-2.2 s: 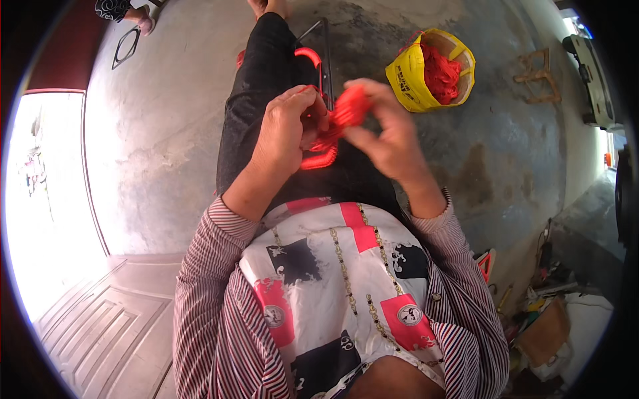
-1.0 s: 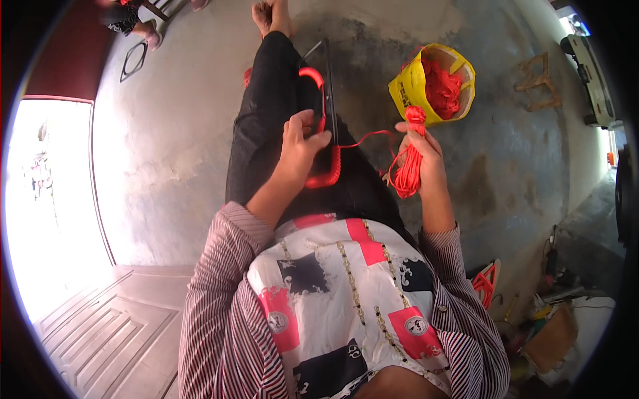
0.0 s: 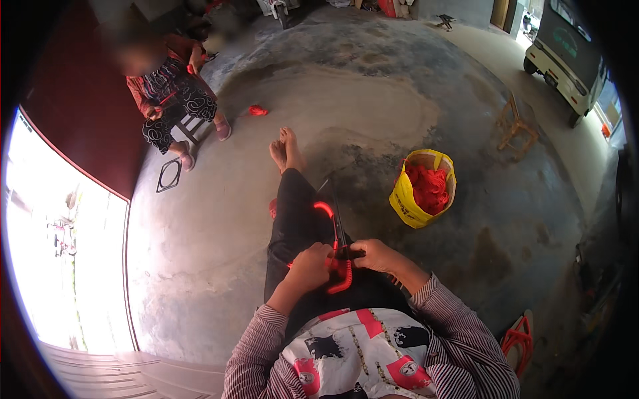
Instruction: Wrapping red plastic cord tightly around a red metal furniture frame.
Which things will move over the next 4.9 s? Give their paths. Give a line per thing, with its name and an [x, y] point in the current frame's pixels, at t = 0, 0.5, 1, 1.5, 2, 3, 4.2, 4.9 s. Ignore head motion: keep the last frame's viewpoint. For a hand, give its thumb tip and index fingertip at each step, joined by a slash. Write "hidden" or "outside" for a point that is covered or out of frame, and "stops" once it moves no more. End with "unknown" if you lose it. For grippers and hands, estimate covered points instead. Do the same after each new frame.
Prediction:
bundle of red plastic cord: [318, 265] [322, 264] [376, 224] [373, 264] [375, 277] [348, 262] [469, 258] [431, 239]
left hand: [326, 266]/[332, 257] [339, 262]/[340, 251] [345, 253]/[349, 243] [344, 259]/[342, 244] [345, 259]/[345, 248] [333, 256]/[334, 257] [341, 253]/[342, 242] [353, 160]/[333, 114]
right hand: [352, 265]/[347, 253] [355, 262]/[353, 249] [407, 222]/[394, 208] [364, 255]/[365, 247] [362, 276]/[363, 268] [344, 264]/[344, 255] [474, 239]/[459, 238] [443, 224]/[427, 218]

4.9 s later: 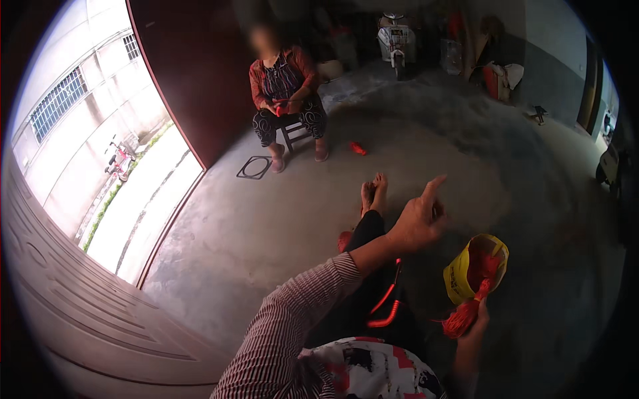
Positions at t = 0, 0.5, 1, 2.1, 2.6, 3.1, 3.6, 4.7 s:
bundle of red plastic cord: [469, 309] [441, 315] [364, 246] [516, 309] [431, 308] [461, 314] [386, 290] [436, 304]
left hand: [443, 220]/[441, 179] [434, 312]/[438, 301] [374, 241]/[376, 230] [390, 299]/[398, 290] [391, 301]/[397, 291] [404, 293]/[407, 282] [384, 277]/[381, 277] [392, 296]/[396, 290]
right hand: [484, 299]/[473, 291] [459, 299]/[444, 295] [450, 306]/[426, 299] [529, 290]/[527, 283] [416, 306]/[417, 294] [452, 319]/[447, 307] [401, 303]/[404, 290] [431, 308]/[432, 308]

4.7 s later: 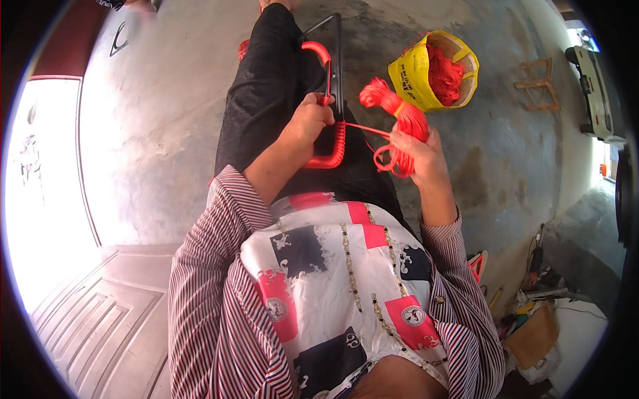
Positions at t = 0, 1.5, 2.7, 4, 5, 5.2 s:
bundle of red plastic cord: [403, 125] [450, 131] [381, 124] [384, 128] [291, 113] [313, 128]
left hand: [329, 113]/[333, 101] [325, 116]/[330, 103] [307, 86]/[305, 90] [324, 110]/[330, 100] [284, 109]/[306, 92] [306, 130]/[318, 118]
right hand: [396, 132]/[397, 131] [489, 136]/[478, 107] [384, 134]/[371, 113] [370, 119]/[373, 119] [374, 106]/[365, 102] [342, 130]/[341, 115]

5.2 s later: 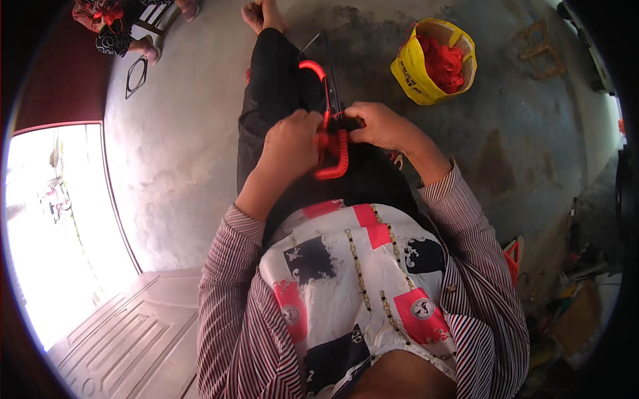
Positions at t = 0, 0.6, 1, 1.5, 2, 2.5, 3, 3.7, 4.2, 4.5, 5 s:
bundle of red plastic cord: [319, 142] [337, 115] [345, 108] [358, 117] [331, 86] [342, 76] [372, 101] [365, 107] [379, 115] [450, 101] [377, 148]
black metal frame with red wrapped ring: [332, 112] [308, 107] [308, 107] [308, 107] [308, 107] [308, 107] [308, 107] [323, 107] [325, 106] [331, 105] [335, 114]
left hand: [313, 144]/[322, 131] [303, 117]/[299, 98] [323, 111]/[313, 81] [343, 118]/[338, 95] [335, 97]/[318, 88] [356, 95]/[330, 86] [314, 101]/[310, 92] [337, 108]/[329, 107] [316, 98]/[315, 100] [333, 122]/[336, 108] [336, 132]/[340, 121]
right hand: [347, 138]/[345, 124] [364, 110]/[364, 97] [366, 95]/[362, 85] [369, 118]/[366, 111] [346, 117]/[367, 71] [350, 120]/[353, 71] [389, 93]/[360, 78] [355, 120]/[349, 106] [393, 124]/[381, 102] [452, 72]/[441, 75] [363, 143]/[362, 136]

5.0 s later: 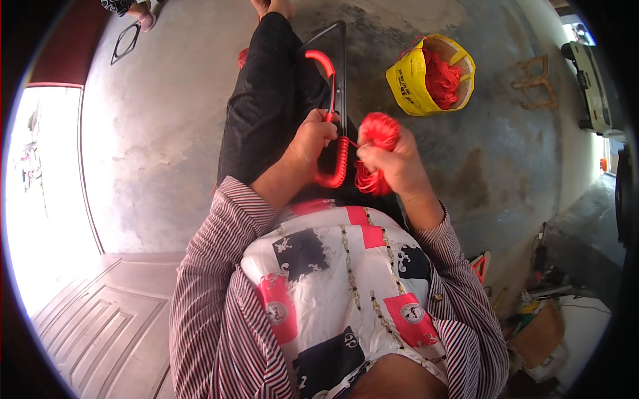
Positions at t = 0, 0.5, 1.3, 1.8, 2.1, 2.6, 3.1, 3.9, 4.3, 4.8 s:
bundle of red plastic cord: [375, 152] [361, 148] [505, 162] [559, 146] [374, 143] [308, 117] [556, 170] [433, 138] [373, 162] [275, 138]
left hand: [331, 129]/[336, 118] [335, 116]/[336, 122] [360, 156]/[375, 127] [304, 90]/[304, 95] [294, 98]/[297, 111] [286, 103]/[285, 99] [330, 103]/[326, 98] [325, 115]/[326, 110] [379, 150]/[383, 130] [306, 147]/[310, 134]
right hand: [362, 144]/[362, 136] [336, 133]/[332, 136] [539, 150]/[521, 140] [589, 153]/[582, 148] [389, 150]/[382, 130] [337, 141]/[340, 113] [561, 163]/[556, 159] [428, 140]/[428, 139] [379, 155]/[347, 164] [343, 130]/[337, 114]

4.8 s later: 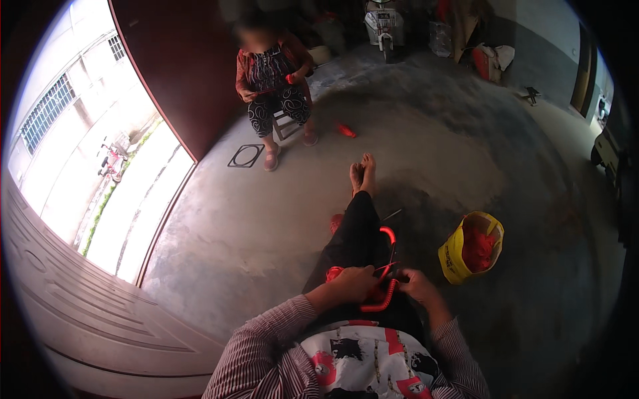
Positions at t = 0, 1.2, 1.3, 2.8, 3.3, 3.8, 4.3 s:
bundle of red plastic cord: [349, 279] [416, 277] [419, 276] [416, 289] [418, 279] [389, 262] [545, 294]
left hand: [368, 290]/[373, 282] [388, 273]/[392, 269] [388, 272]/[392, 269] [389, 273]/[393, 268] [381, 250]/[379, 253] [386, 249]/[383, 252] [389, 260]/[388, 258]
right hand: [395, 284]/[394, 274] [406, 273]/[408, 271] [407, 273]/[410, 270] [404, 284]/[405, 285] [417, 286]/[414, 274] [398, 272]/[404, 255] [559, 279]/[553, 284]

